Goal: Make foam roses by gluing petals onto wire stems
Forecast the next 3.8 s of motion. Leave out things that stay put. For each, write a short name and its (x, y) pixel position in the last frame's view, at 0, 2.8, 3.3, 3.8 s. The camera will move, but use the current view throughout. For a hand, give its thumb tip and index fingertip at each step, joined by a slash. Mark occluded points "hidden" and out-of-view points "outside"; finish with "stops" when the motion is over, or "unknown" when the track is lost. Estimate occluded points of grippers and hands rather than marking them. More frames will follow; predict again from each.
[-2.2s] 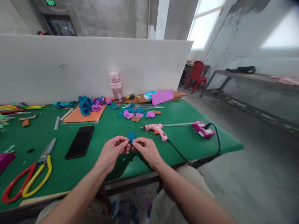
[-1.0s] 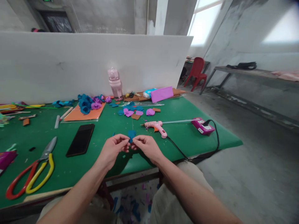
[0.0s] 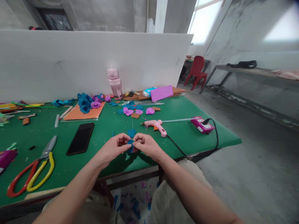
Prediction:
red and yellow scissors: (40, 161) hidden outside (108, 203)
blue foam petal: (131, 145) (144, 195) (143, 194) (136, 203)
right hand: (132, 142)/(134, 143) (144, 186)/(148, 184) (144, 185)/(148, 185) (135, 199)/(139, 197)

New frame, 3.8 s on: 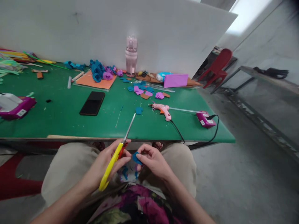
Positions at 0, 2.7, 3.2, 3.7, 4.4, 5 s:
red and yellow scissors: (120, 148) hidden hidden (58, 106) stops
blue foam petal: (137, 158) (150, 148) (148, 127) (140, 101) (138, 107) (137, 108)
right hand: (137, 155)/(139, 156) (144, 150)/(146, 149) (148, 125)/(149, 125) (142, 98)/(142, 99) (140, 105)/(139, 106) (138, 108)/(139, 106)

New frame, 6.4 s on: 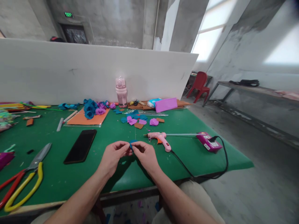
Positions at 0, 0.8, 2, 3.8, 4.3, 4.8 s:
red and yellow scissors: (29, 170) (29, 170) (29, 170) hidden (112, 150) (131, 170)
blue foam petal: (131, 146) (131, 146) (132, 148) (141, 138) (143, 136) (146, 133)
right hand: (133, 147)/(130, 146) (134, 148)/(130, 146) (134, 148)/(133, 149) (142, 139)/(144, 140) (143, 136)/(146, 136) (146, 133)/(148, 134)

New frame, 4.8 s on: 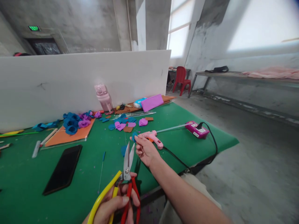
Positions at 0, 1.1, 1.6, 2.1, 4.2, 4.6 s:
red and yellow scissors: (123, 182) (123, 183) (122, 183) (120, 181) (51, 157) (20, 189)
blue foam petal: (135, 136) (133, 138) (132, 139) (131, 139) (128, 147) (127, 148)
left hand: (129, 194)/(135, 174) (128, 196)/(134, 173) (128, 196)/(135, 172) (126, 193)/(132, 171) (56, 165)/(47, 157) (20, 196)/(17, 193)
right hand: (134, 137)/(137, 138) (133, 139)/(135, 139) (132, 139)/(134, 140) (130, 143)/(131, 141) (126, 151)/(129, 147) (127, 153)/(128, 148)

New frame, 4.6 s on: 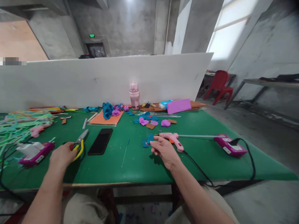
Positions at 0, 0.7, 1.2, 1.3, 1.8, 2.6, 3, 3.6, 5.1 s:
blue foam petal: (150, 138) (143, 143) (144, 139) (142, 139) (140, 139) (143, 140) (144, 151) (143, 154) (145, 156)
pink hot glue gun: (172, 138) (172, 138) (172, 138) (172, 138) (172, 138) (172, 138) (171, 137) (179, 130) (159, 151)
left hand: (78, 148)/(75, 146) (141, 140)/(141, 137) (144, 135)/(145, 137) (141, 136)/(144, 138) (138, 135)/(141, 136) (143, 137)/(143, 137) (145, 147)/(143, 148) (144, 151)/(142, 151) (141, 153)/(140, 156)
right hand: (150, 142)/(151, 139) (144, 146)/(145, 143) (152, 138)/(150, 137) (154, 137)/(151, 136) (149, 141)/(146, 141) (144, 140)/(145, 143) (175, 138)/(180, 142) (181, 134)/(175, 135) (160, 156)/(162, 163)

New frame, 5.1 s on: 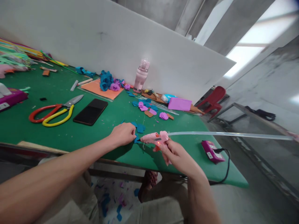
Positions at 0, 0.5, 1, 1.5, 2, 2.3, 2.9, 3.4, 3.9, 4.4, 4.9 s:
pink hot glue gun: (156, 139) (154, 139) (154, 139) (154, 139) (155, 139) (156, 139) (157, 138) (159, 138) (162, 136) (156, 137) (155, 138)
right hand: (159, 144)/(156, 151) (157, 144)/(156, 152) (157, 144)/(157, 153) (157, 144)/(157, 153) (157, 144)/(158, 153) (158, 143)/(159, 154) (160, 143)/(160, 153) (161, 142)/(161, 152) (164, 139)/(161, 144) (159, 138)/(155, 142) (156, 139)/(153, 144)

